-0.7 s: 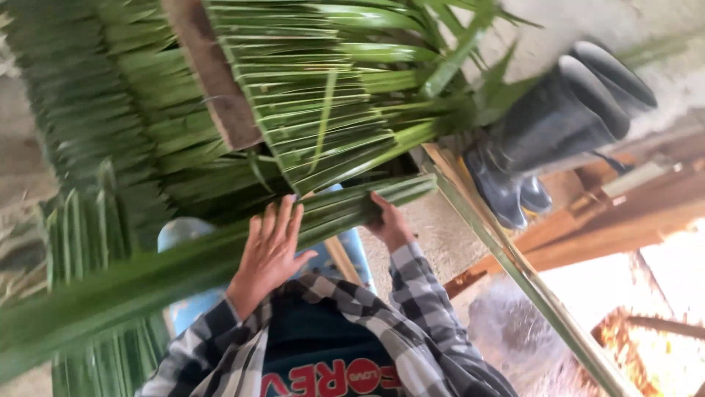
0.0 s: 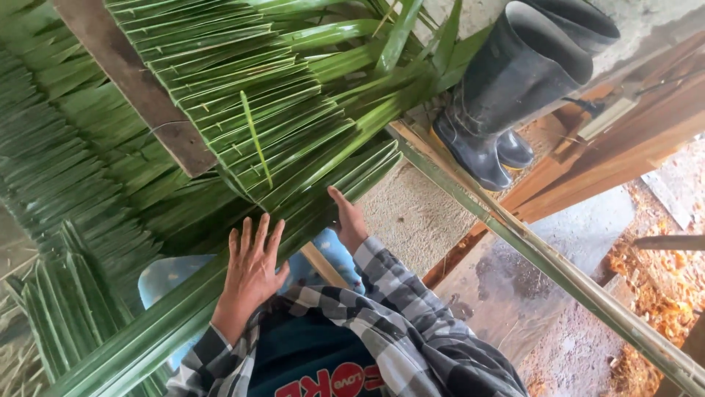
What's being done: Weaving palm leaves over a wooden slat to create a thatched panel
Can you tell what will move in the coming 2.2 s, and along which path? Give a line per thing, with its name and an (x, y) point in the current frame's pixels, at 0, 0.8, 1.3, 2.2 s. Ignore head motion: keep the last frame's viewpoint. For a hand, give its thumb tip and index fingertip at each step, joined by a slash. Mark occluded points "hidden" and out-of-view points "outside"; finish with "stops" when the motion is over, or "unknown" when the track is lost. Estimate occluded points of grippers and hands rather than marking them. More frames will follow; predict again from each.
long green palm leaf: (226, 276) (230, 269) (222, 281) (235, 246)
left hand: (285, 262)/(281, 221) (293, 259)/(278, 220) (273, 236)/(260, 254) (304, 205)/(296, 210)
right hand: (332, 189)/(336, 198) (313, 196)/(320, 209) (312, 198)/(319, 207) (312, 195)/(323, 201)

